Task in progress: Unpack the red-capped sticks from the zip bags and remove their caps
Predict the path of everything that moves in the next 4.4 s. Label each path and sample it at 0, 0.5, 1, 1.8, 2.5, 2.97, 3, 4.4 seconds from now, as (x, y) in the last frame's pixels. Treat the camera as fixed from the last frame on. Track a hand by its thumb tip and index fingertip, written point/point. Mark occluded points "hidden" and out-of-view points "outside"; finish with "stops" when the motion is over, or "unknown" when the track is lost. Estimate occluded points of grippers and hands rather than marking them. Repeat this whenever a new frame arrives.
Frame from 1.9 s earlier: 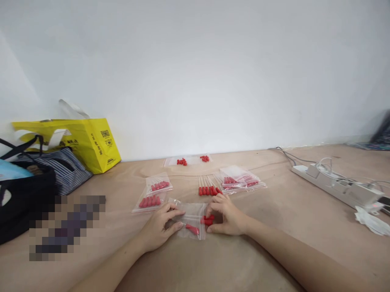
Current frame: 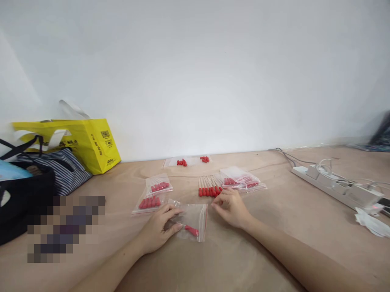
clear zip bag: (191, 221) (190, 220) (188, 218) (185, 218) (180, 216) (161, 178) stops
clear zip bag: (158, 184) (158, 184) (158, 184) (158, 184) (158, 184) (158, 184) (158, 184) (180, 210)
red-capped stick: (187, 228) (188, 226) (202, 209) (211, 188) hidden hidden hidden hidden
left hand: (180, 224)/(186, 213) (181, 222)/(185, 215) (180, 221)/(184, 214) (174, 217)/(168, 215) (169, 211)/(171, 210) (151, 175)/(154, 174) (151, 175)/(153, 173) (193, 224)/(192, 235)
right hand: (214, 205)/(214, 208) (199, 238)/(195, 229) (211, 207)/(208, 208) (210, 192)/(210, 192) (220, 197)/(218, 199) (219, 199)/(216, 200) (219, 199)/(216, 200) (207, 213)/(205, 214)

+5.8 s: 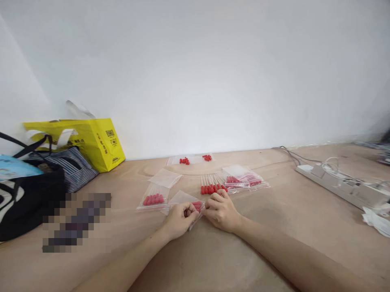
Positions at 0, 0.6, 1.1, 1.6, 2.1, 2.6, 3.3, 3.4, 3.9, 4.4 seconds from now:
clear zip bag: (185, 205) (185, 205) (183, 207) (189, 216) (189, 215) (189, 215) stops
bunch of red-capped sticks: hidden hidden hidden hidden hidden (193, 213) (195, 213) (195, 213) (204, 212) (208, 215)
left hand: (197, 213)/(195, 220) (196, 212)/(194, 219) (193, 208)/(191, 219) (186, 225)/(191, 208) (186, 223)/(189, 210) (187, 223)/(190, 213) (188, 223)/(191, 214) (188, 223)/(191, 214) (187, 223)/(189, 216) (186, 224)/(189, 216)
right hand: (204, 209)/(205, 214) (205, 212)/(206, 218) (203, 220)/(205, 222) (204, 216)/(201, 213) (199, 221)/(200, 215) (197, 217)/(201, 214) (198, 217)/(205, 217) (198, 218)/(205, 219) (209, 212)/(215, 216) (212, 220)/(213, 214)

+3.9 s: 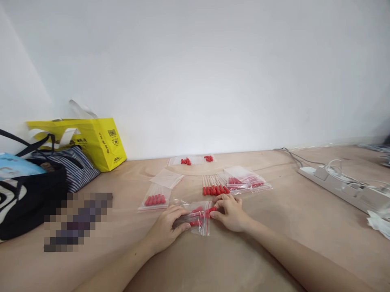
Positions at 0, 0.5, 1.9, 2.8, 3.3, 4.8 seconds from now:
bunch of red-capped sticks: (206, 213) (209, 216) (211, 169) (200, 188) stops
left hand: (189, 224)/(191, 216) (188, 225)/(190, 216) (186, 224)/(189, 216) (188, 179)/(186, 182) (192, 186)/(188, 193) (192, 223)/(196, 210)
right hand: (211, 213)/(217, 217) (214, 222)/(215, 215) (214, 168)/(213, 165) (201, 196)/(197, 190) (219, 192)/(217, 191) (206, 221)/(206, 218)

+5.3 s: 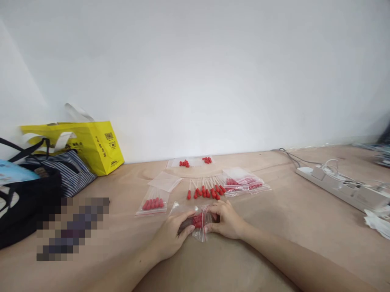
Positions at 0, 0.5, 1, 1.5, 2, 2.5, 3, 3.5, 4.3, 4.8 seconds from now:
clear zip bag: (191, 220) (192, 220) (194, 220) (192, 221) (192, 219) (191, 221) (191, 220) (190, 220) (191, 221) (198, 215)
bunch of red-capped sticks: (195, 218) (197, 219) (211, 217) (223, 214) (234, 184) (211, 183) (214, 189) (215, 188) (215, 188) hidden
red-capped stick: (189, 226) (189, 226) (189, 226) (189, 226) (189, 226) (189, 226) (189, 226) (189, 226) (193, 227) (204, 217)
left hand: (193, 226)/(197, 213) (194, 227)/(199, 215) (194, 227)/(196, 215) (193, 227)/(197, 216) (191, 226)/(195, 216) (191, 227)/(194, 218) (189, 226)/(192, 220) (186, 224)/(191, 217) (188, 226)/(192, 216) (185, 224)/(190, 208)
right hand: (201, 232)/(203, 220) (203, 228)/(207, 219) (223, 221)/(222, 215) (230, 221)/(225, 212) (240, 185)/(241, 183) (209, 184)/(208, 186) (213, 191)/(212, 194) (204, 226)/(202, 223) (199, 232)/(201, 230) (216, 212)/(215, 214)

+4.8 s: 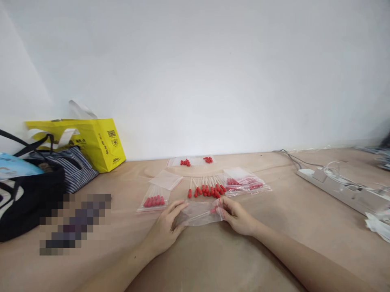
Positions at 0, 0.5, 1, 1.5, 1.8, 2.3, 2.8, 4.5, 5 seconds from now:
clear zip bag: (199, 213) (189, 214) (158, 181) (153, 187) stops
clear zip bag: (155, 199) (155, 199) (155, 199) (155, 200) (159, 206) (181, 221) (189, 223) (194, 220) (193, 221)
red-capped stick: (206, 213) (224, 203) (216, 183) (215, 188) hidden hidden hidden hidden hidden
left hand: (185, 222)/(190, 206) (166, 213)/(177, 214) (143, 177)/(148, 177) (149, 204)/(152, 203) (157, 217)/(159, 212) (183, 252)/(191, 215) (200, 244)/(202, 212) (199, 209)/(206, 214) (198, 208)/(203, 213)
right hand: (216, 210)/(215, 212) (232, 198)/(234, 198) (215, 186)/(216, 186) (212, 190)/(213, 191) (216, 201)/(213, 201) (210, 218)/(207, 212) (206, 220)/(204, 207) unknown

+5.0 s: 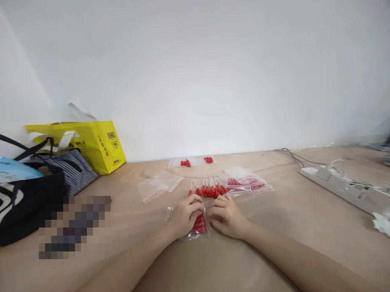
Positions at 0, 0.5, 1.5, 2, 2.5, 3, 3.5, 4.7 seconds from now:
bunch of red-capped sticks: hidden hidden hidden (198, 217) (202, 218) (229, 189) (203, 180) (192, 190)
left hand: (198, 210)/(204, 215) (200, 211)/(205, 217) (193, 204)/(199, 207) (191, 240)/(197, 218) stops
right hand: (212, 219)/(207, 218) (211, 216)/(211, 222) (216, 216)/(216, 220) (210, 220)/(208, 219) (206, 226)/(210, 217) (237, 186)/(238, 183) (205, 182)/(202, 182) (204, 230)/(203, 219)

